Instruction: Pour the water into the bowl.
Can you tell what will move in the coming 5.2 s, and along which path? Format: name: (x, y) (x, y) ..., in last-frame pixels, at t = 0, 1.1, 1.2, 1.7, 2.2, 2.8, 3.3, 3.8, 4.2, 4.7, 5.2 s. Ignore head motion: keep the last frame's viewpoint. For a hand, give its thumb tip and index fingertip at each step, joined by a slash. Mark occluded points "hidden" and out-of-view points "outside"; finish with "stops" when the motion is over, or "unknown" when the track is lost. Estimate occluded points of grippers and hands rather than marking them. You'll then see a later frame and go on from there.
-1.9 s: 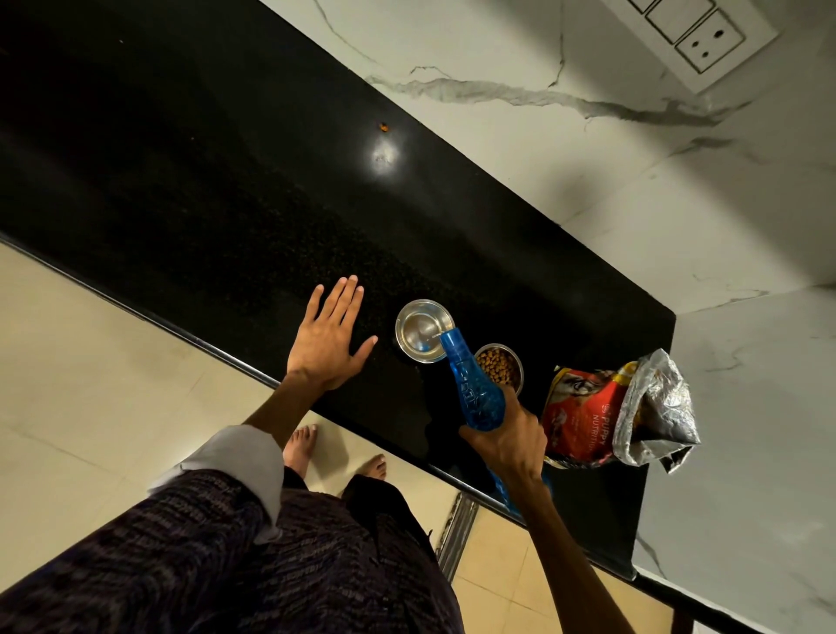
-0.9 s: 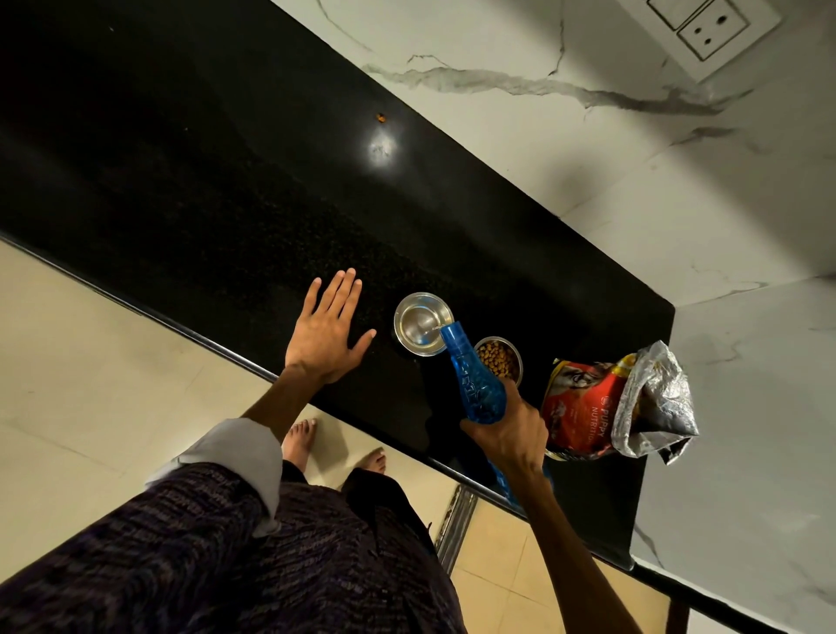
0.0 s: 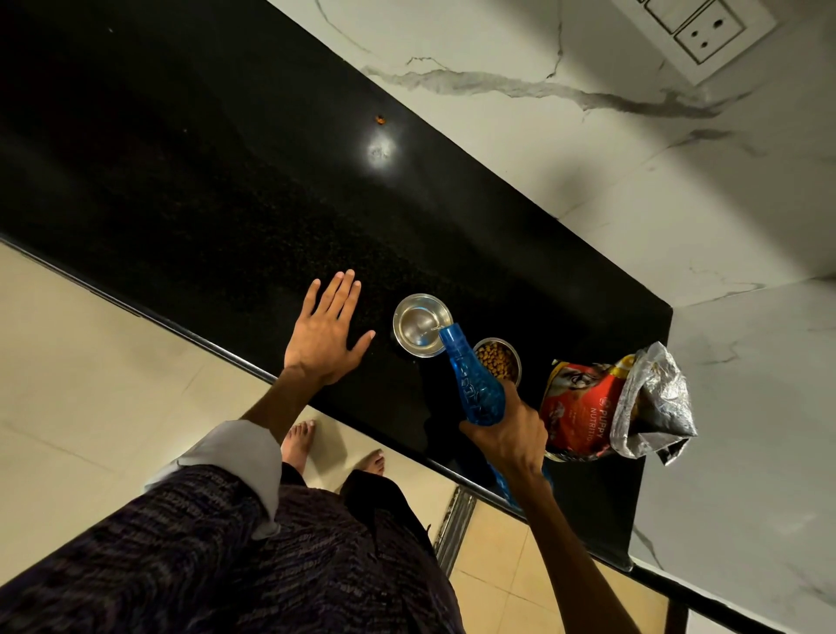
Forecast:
blue plastic water bottle: (479, 393) (480, 392) (480, 392) (481, 392) (481, 392) (481, 391) (479, 391) (478, 390) (476, 386) (482, 373) (436, 335)
left hand: (370, 328)/(351, 279) (371, 329)/(351, 279) (371, 328)/(351, 280) (371, 328)/(351, 279) (371, 329)/(351, 279) (371, 329)/(352, 280) (370, 329)/(351, 280) (370, 329)/(351, 280) (370, 329)/(352, 281) (370, 328)/(348, 282) (383, 383)/(372, 318)
right hand: (460, 420)/(498, 381) (460, 418)/(499, 380) (460, 418)/(499, 379) (460, 419)/(499, 380) (461, 419)/(498, 380) (460, 417)/(497, 377) (459, 417)/(497, 378) (458, 416)/(496, 379) (455, 414)/(494, 374) (450, 393)/(495, 357) (394, 343)/(441, 314)

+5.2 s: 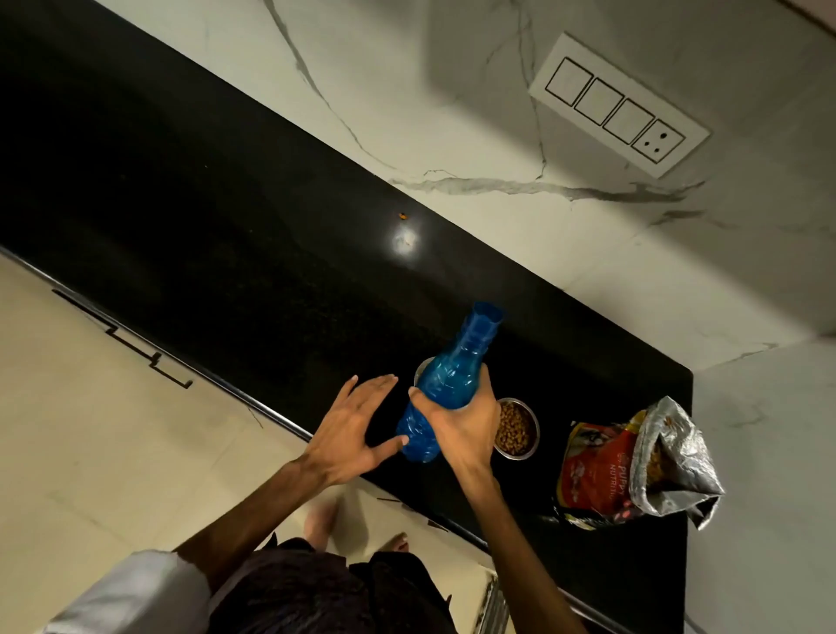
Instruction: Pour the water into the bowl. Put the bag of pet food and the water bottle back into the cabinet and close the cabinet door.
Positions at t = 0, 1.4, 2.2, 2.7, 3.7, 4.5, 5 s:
blue plastic water bottle: (448, 383) (410, 324) (502, 328) stops
left hand: (404, 434)/(394, 375) (400, 371)/(371, 328) (591, 329)/(593, 320) outside outside outside outside
right hand: (412, 393)/(454, 368) (388, 344)/(438, 310) (615, 316)/(651, 297) outside outside outside outside

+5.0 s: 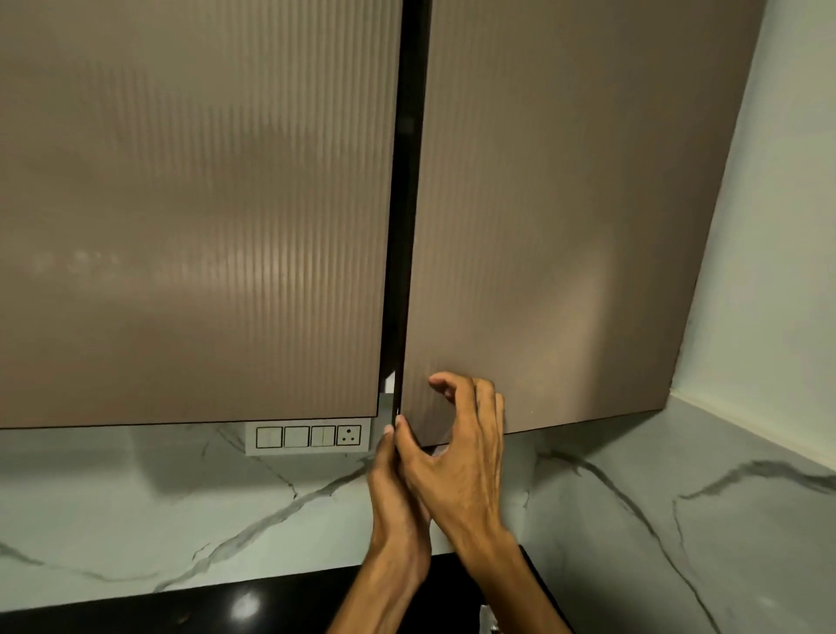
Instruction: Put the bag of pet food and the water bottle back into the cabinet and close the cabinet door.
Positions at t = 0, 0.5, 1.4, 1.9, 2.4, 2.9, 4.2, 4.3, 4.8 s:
brown ribbed cabinet door: (562, 216) (586, 236) (732, 322) outside outside outside outside stops
left hand: (402, 426)/(438, 424) (436, 473)/(477, 468) outside/(656, 614) outside outside outside outside outside outside
right hand: (401, 418)/(431, 379) (429, 471)/(474, 415) (639, 585)/(713, 535) outside outside outside outside outside outside

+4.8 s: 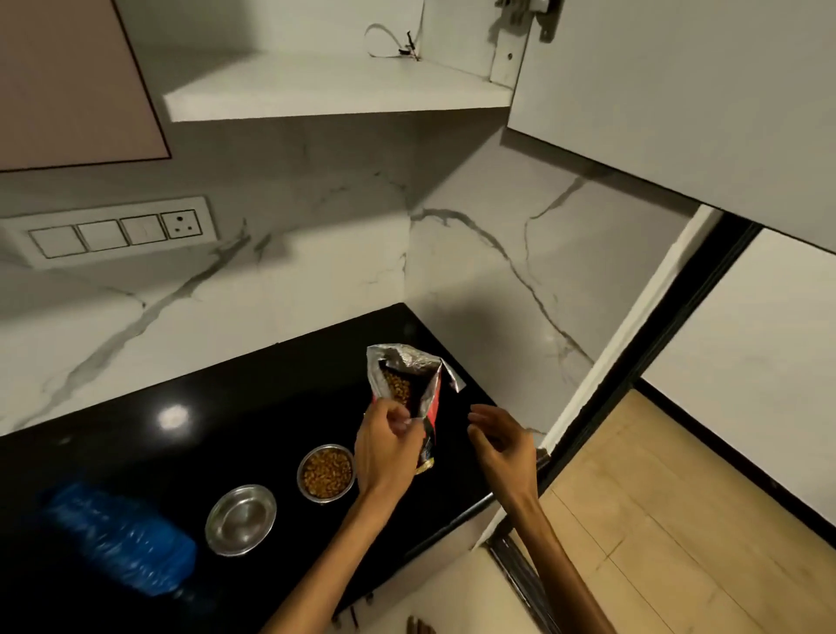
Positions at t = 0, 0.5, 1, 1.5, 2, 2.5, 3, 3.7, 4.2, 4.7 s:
red and black pet food bag: (409, 396) (409, 396) (409, 400) (410, 399) (413, 391) (415, 352) (415, 278) (420, 30) outside outside
left hand: (421, 420)/(411, 417) (378, 424)/(372, 415) (391, 424)/(380, 399) (392, 430)/(388, 397) (397, 421)/(388, 390) (386, 387)/(384, 346) (373, 303)/(384, 255) (353, 21)/(373, 4) outside outside
right hand: (470, 428)/(472, 408) (443, 419)/(446, 397) (436, 423)/(429, 387) (429, 421)/(421, 404) (432, 417)/(424, 395) (443, 380)/(434, 359) (446, 297)/(443, 253) (471, 43)/outside outside outside

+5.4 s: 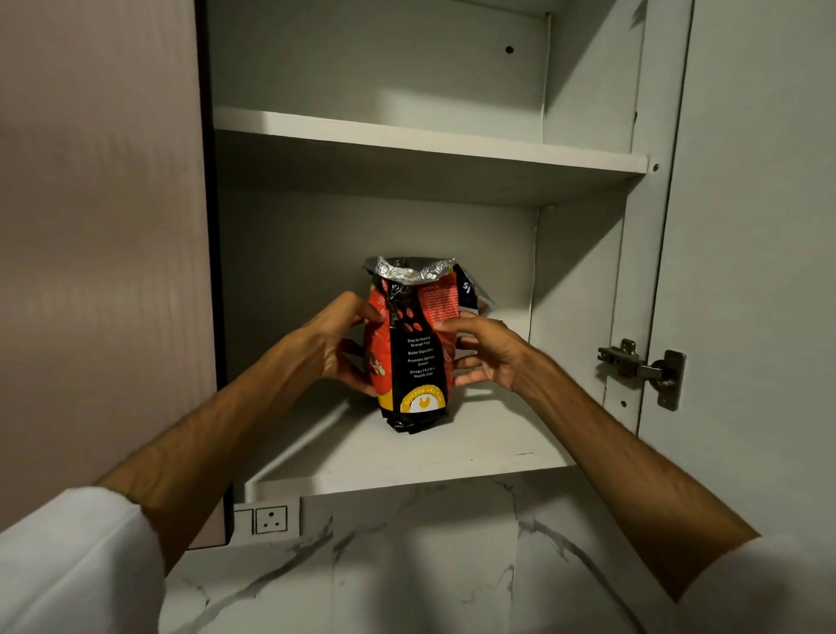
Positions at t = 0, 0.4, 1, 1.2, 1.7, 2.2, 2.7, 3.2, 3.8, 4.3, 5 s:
brown ribbed cabinet door: (755, 261) (755, 261) (755, 261) (755, 261) (755, 261) (755, 261) (755, 261) outside outside outside (502, 276)
left hand: (380, 327)/(381, 326) (382, 330)/(384, 335) (393, 325)/(389, 337) (407, 366)/(404, 366) (686, 626)/(600, 472) unknown
right hand: (434, 332)/(439, 327) (435, 335)/(440, 336) (474, 355)/(478, 353) (493, 377)/(496, 371) (636, 519)/(637, 462) unknown

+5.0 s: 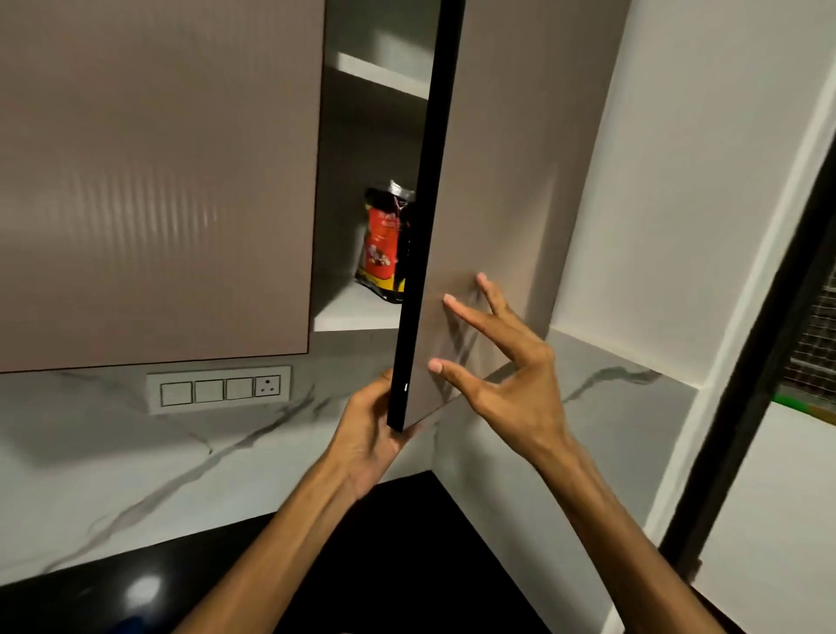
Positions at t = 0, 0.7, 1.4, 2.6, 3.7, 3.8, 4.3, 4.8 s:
brown ribbed cabinet door: (503, 190) (465, 197) (466, 192) (461, 180) (461, 180) (461, 180) (461, 180) hidden
brown ribbed cabinet door: (157, 183) (157, 183) (157, 183) (47, 156) hidden hidden hidden hidden
left hand: (411, 374)/(427, 365) (337, 382)/(342, 368) (332, 367)/(349, 347) (262, 366)/(262, 365) outside outside unknown
right hand: (432, 363)/(454, 294) (354, 335)/(368, 270) (340, 328)/(352, 265) (297, 334)/(312, 274) outside outside unknown

